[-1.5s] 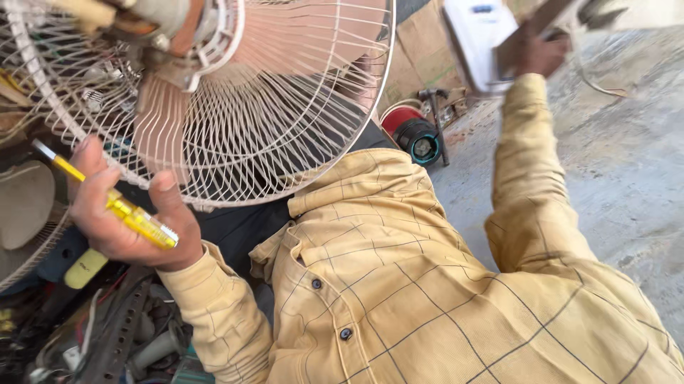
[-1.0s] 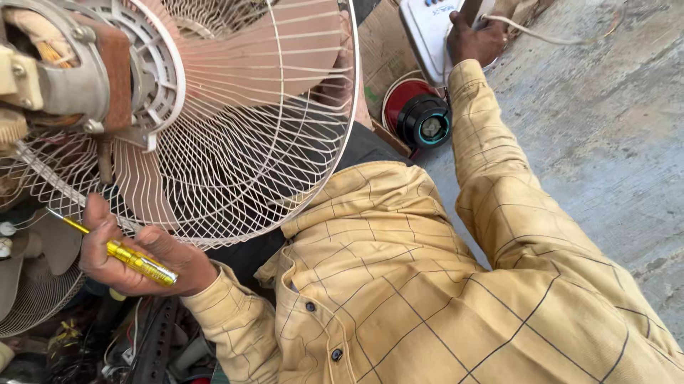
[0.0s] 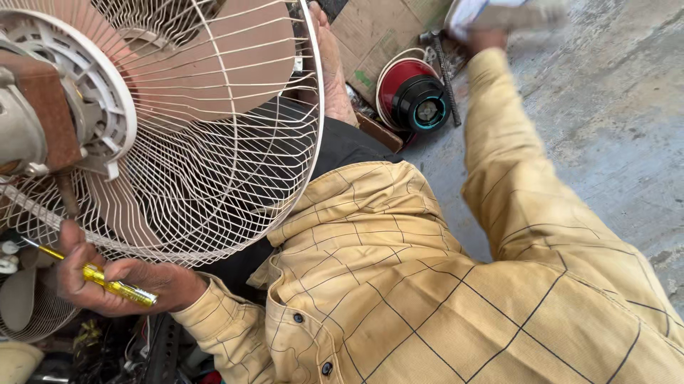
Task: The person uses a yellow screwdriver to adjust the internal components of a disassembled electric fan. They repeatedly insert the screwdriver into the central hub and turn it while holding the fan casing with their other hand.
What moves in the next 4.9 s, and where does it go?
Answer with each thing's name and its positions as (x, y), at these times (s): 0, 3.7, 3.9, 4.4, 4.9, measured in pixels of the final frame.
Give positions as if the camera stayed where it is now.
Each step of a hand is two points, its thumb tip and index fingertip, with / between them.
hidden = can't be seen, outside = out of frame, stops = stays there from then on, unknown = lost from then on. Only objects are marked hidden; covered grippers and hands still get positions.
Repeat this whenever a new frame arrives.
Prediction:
yellow screwdriver: (94, 274) outside (46, 291) (48, 303) (52, 289)
pink-bladed fan with wire cage and exposed motor: (91, 101) (43, 180) (64, 193) (106, 209) (88, 185)
white fan switch base with brown bracket: (481, 15) (300, 212) stops
left hand: (108, 270)/(84, 243) (5, 215)/(20, 200) (20, 291)/(37, 264) (36, 285)/(38, 267) (28, 280)/(21, 268)
right hand: outside (156, 218)/(127, 159) (151, 232)/(118, 175) (159, 234)/(115, 176) (157, 222)/(115, 169)

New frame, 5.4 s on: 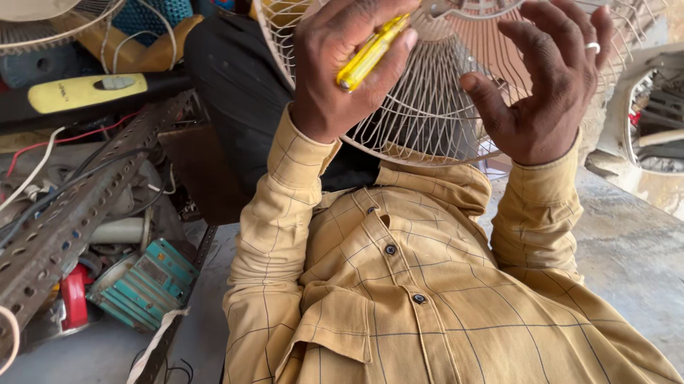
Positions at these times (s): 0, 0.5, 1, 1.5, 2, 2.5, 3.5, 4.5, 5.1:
yellow screwdriver: (381, 45) (350, 50) (380, 56) (371, 51) (355, 48) (380, 49) outside (396, 71) (362, 88)
pink-bladed fan with wire cage and exposed motor: (449, 13) (444, 9) (452, 18) (445, 23) (451, 15) (451, 13) outside outside outside
left hand: (403, 33)/(403, 5) (387, 16)/(384, 13) (408, 28)/(407, 21) (403, 25)/(402, 15) (392, 24)/(389, 10) (400, 22)/(397, 16) (379, 8)/outside (405, 45)/(397, 39) (376, 64)/(358, 69)
right hand: (461, 79)/(503, 24) (459, 79)/(500, 23) (460, 80)/(500, 24) (462, 84)/(503, 24) (461, 81)/(506, 27) (462, 80)/(506, 24) (455, 71)/(496, 17) (485, 61)/(514, 22) (460, 75)/(494, 32)

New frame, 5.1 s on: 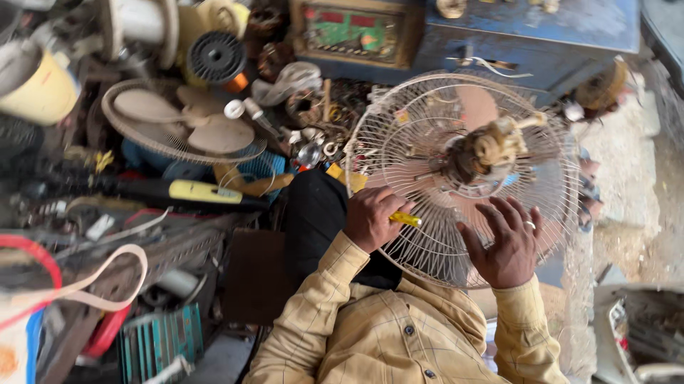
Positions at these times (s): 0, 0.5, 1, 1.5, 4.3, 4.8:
yellow screwdriver: (402, 218) (391, 236) (396, 235) (394, 232) (451, 175) (453, 166)
pink-bladed fan with wire cage and exposed motor: (465, 171) (462, 178) (462, 179) (459, 179) (488, 182) (486, 181)
left hand: (412, 206)/(401, 207) (404, 219)/(389, 224) (403, 218)/(391, 223) (401, 219)/(394, 219) (480, 192)/(468, 165) (489, 188)/(465, 149)
right hand: (461, 226)/(479, 207) (452, 237)/(472, 217) (454, 235)/(475, 219) (453, 239)/(473, 223) unknown

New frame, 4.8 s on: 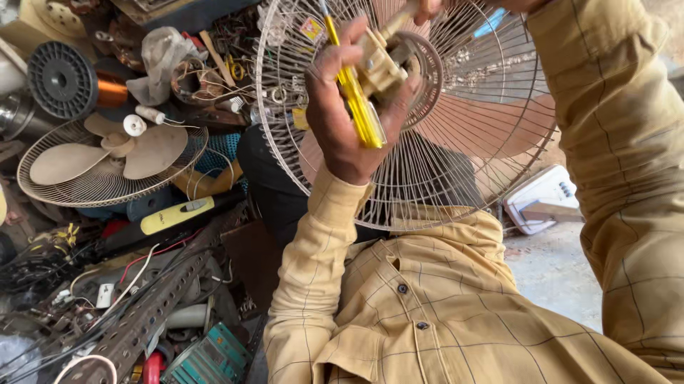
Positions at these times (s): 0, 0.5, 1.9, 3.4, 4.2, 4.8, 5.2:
yellow screwdriver: (351, 85) (355, 80) (313, 123) (366, 96) (391, 72) (371, 86) (349, 88)
pink-bladed fan with wire cage and exposed motor: (404, 83) (397, 87) (384, 89) (375, 56) (384, 57) (406, 85) (393, 76)
left hand: (415, 90)/(351, 54) (413, 76)/(356, 46) (376, 126)/(322, 95) (396, 95)/(373, 68) (453, 67)/(398, 18) (430, 83)/(386, 49) (410, 121)/(358, 62)

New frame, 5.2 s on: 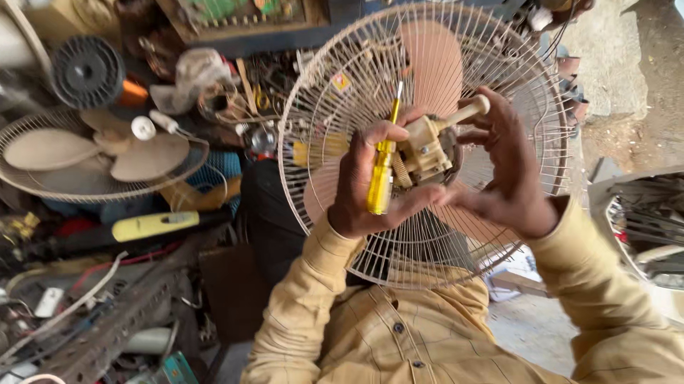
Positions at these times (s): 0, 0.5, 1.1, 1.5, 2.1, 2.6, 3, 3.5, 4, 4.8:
yellow screwdriver: (386, 151) (379, 140) (407, 150) (406, 147) (344, 206) (339, 198) (345, 207) (364, 204) (367, 208) (361, 224)
pink-bladed fan with wire cage and exposed motor: (424, 149) (423, 149) (428, 150) (433, 150) (408, 154) (409, 147) (413, 144) (422, 147) (428, 145) (429, 150)
left hand: (434, 190)/(399, 133) (422, 184)/(397, 126) (449, 195)/(421, 135) (445, 179)/(420, 131) (353, 196)/(371, 186) (367, 195)/(370, 175) (389, 187)/(385, 178) (400, 183)/(394, 171) (410, 185)/(405, 171) (399, 198)/(397, 190)
right hand: (446, 202)/(489, 89) (409, 183)/(492, 92) (483, 159)/(487, 140) (484, 154)/(519, 113) (435, 211)/(465, 118) (404, 199)/(415, 123) (403, 192)/(421, 121) (404, 193)/(421, 124) (412, 196)/(420, 126) (410, 201)/(420, 128)

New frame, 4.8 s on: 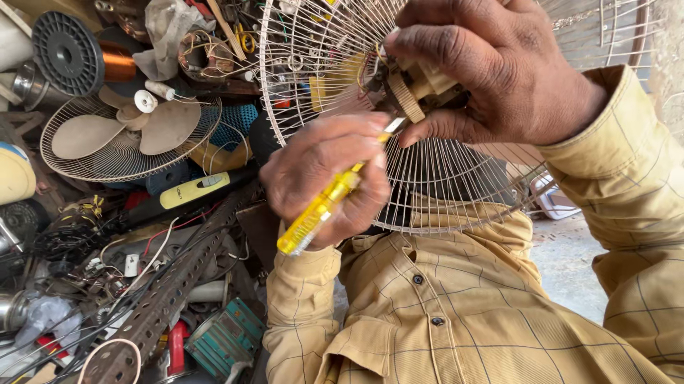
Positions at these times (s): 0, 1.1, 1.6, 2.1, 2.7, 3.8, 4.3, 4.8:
yellow screwdriver: (338, 188) (369, 191) (324, 168) (317, 149) (306, 142) (316, 141) (385, 120) (366, 121)
pink-bladed fan with wire cage and exposed motor: (422, 69) (432, 65) (425, 65) (416, 68) (419, 67) (405, 79) (420, 66) (427, 65)
left hand: (384, 146)/(377, 138) (402, 150)/(396, 144) (373, 132)/(364, 123) (366, 114)/(359, 104) (358, 108)/(356, 105) (346, 126)/(355, 88) (450, 110)/(409, 75) (436, 117)/(388, 85)
right hand: (408, 143)/(403, 40) (416, 137)/(420, 37) (405, 141)/(409, 30) (402, 142)/(408, 30) (404, 147)/(409, 37) (445, 114)/(419, 22) outside outside

